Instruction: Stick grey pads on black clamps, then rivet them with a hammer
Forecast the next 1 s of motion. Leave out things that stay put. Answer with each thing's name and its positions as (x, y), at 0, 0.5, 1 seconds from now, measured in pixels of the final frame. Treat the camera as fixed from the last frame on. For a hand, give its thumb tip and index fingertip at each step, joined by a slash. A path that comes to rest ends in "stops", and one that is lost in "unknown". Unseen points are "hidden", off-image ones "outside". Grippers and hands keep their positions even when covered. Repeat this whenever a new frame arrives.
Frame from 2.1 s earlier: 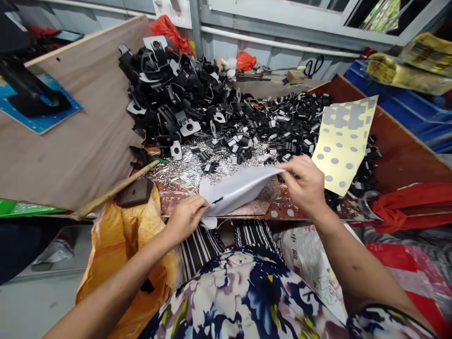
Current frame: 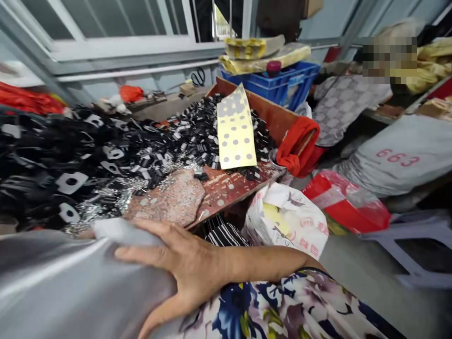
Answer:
silvery white cloth: (78, 282) (246, 251) hidden
right hand: (131, 327)/(121, 253) (266, 266)/(270, 268) unknown

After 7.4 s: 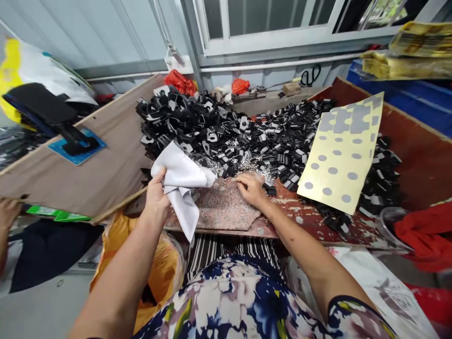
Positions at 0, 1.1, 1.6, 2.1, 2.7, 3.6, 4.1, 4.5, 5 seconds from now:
silvery white cloth: (181, 182) (216, 57) (218, 80) (215, 85) stops
left hand: (170, 167)/(171, 164) (220, 70)/(216, 60) (225, 87)/(223, 86) (211, 74)/(212, 74) (219, 305)/(225, 294) (226, 177)/(223, 162) (221, 176)/(221, 168) (223, 191)/(225, 180) (190, 197)/(181, 185)

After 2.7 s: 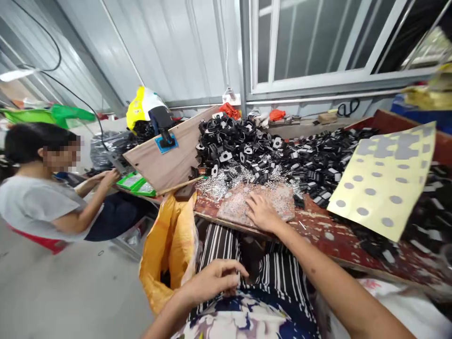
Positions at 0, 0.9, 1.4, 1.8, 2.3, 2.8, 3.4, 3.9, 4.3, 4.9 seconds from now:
black clamp with grey pad: hidden (215, 168) (215, 168) (215, 168) (215, 168) (215, 168) (215, 168) (215, 168) (213, 171) (221, 183)
left hand: (243, 281)/(247, 281) (255, 184)/(254, 171) (251, 182)/(252, 175) (252, 194)/(255, 185) (221, 197)/(215, 186) (222, 184)/(222, 180) (243, 176)/(244, 171) (246, 190)/(248, 186) (210, 171)/(208, 166) (217, 180)/(216, 182)
right hand: (247, 209)/(245, 199) (267, 182)/(275, 169) (272, 180)/(270, 178) (276, 190)/(272, 185) (276, 189)/(273, 187) (246, 202)/(242, 198) (266, 192)/(261, 187) (263, 192)/(257, 187) (245, 208)/(242, 198) (384, 197)/(411, 191)

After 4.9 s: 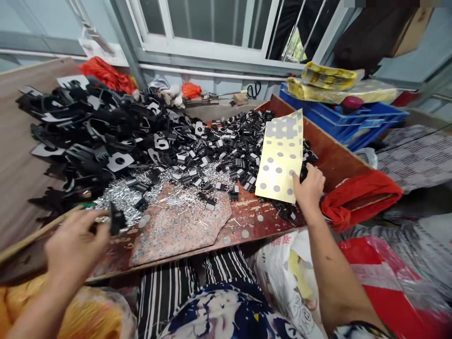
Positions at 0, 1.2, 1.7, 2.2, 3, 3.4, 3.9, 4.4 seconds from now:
yellow sheet of grey pads: (281, 157) (264, 129) stops
black clamp with grey pad: (114, 219) (160, 226) (156, 238) (150, 253) (182, 265) stops
small black clip piece: hidden hidden hidden hidden (208, 203) (213, 204) (208, 205) (200, 197)
left hand: (104, 217)/(106, 218) (155, 230)/(148, 233) unknown
right hand: (288, 176)/(300, 166) (276, 110)/(285, 100) (262, 216)/(274, 195) (237, 176)/(234, 164) (204, 208)/(205, 199) (217, 202)/(210, 202) (213, 202)/(214, 203) (211, 196)/(201, 196)

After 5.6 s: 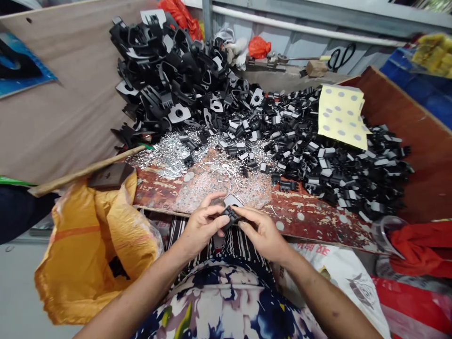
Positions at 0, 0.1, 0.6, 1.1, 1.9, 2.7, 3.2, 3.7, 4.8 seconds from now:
wooden-handled hammer: (95, 168) (95, 168) (95, 168) (95, 168) (95, 168) (95, 168) (95, 168) (95, 168) (110, 165)
black clamp with grey pad: (231, 207) (225, 202) (234, 209) (237, 213) (237, 220) (226, 214) (219, 212) (189, 218) (137, 272)
small black clip piece: (232, 216) (222, 211) (231, 216) (233, 220) hidden hidden hidden hidden hidden
left hand: (232, 218)/(232, 220) (225, 215)/(225, 218) (233, 217)/(230, 219) (237, 220)/(231, 224) (235, 232)/(224, 241) (217, 214)/(217, 217) (211, 214)/(214, 217) (184, 228)/(189, 226) (131, 258)/(144, 259)
right hand: (242, 218)/(228, 209) (255, 203)/(243, 198) (260, 187)/(254, 188) (254, 188)/(251, 193) (282, 214)/(275, 215) (233, 228)/(219, 231) (221, 227)/(213, 230) (187, 231)/(186, 233) (95, 168)/(97, 168)

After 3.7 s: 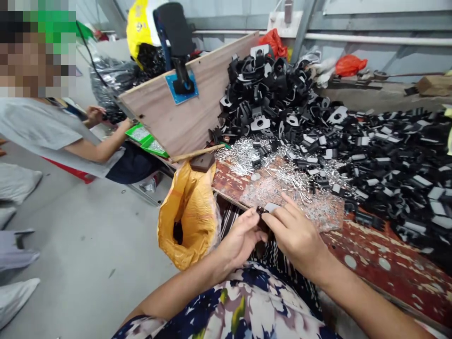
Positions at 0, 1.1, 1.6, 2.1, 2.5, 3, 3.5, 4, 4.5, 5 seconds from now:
wooden-handled hammer: (200, 153) (216, 154) (341, 222) (305, 230) (323, 177) (296, 190) (285, 215) (267, 207) (288, 204) (288, 204)
black clamp with grey pad: (267, 211) (211, 239) (234, 212) (234, 211) (235, 197) (229, 208) (239, 207) (238, 203) (208, 208) hidden
black clamp with grey pad: (215, 137) (215, 137) (358, 187) (289, 198) (301, 133) (285, 155) (285, 155) (285, 155) (285, 155) (267, 189)
left hand: (262, 217)/(261, 218) (211, 225)/(214, 232) (235, 201)/(233, 202) (235, 197)/(235, 202) (237, 184)/(235, 189) (228, 193)/(228, 200) (237, 194)/(236, 206) (234, 192)/(235, 205) (204, 194)/(204, 196) (251, 212)/(246, 187)
right hand: (268, 220)/(261, 222) (203, 154)/(206, 154) (327, 227)/(325, 223) (301, 238)/(296, 237) (317, 169)/(309, 174) (289, 192)/(286, 196) (294, 226)/(286, 204) (279, 220)/(268, 198) (290, 181)/(285, 176) (282, 184)/(272, 180)

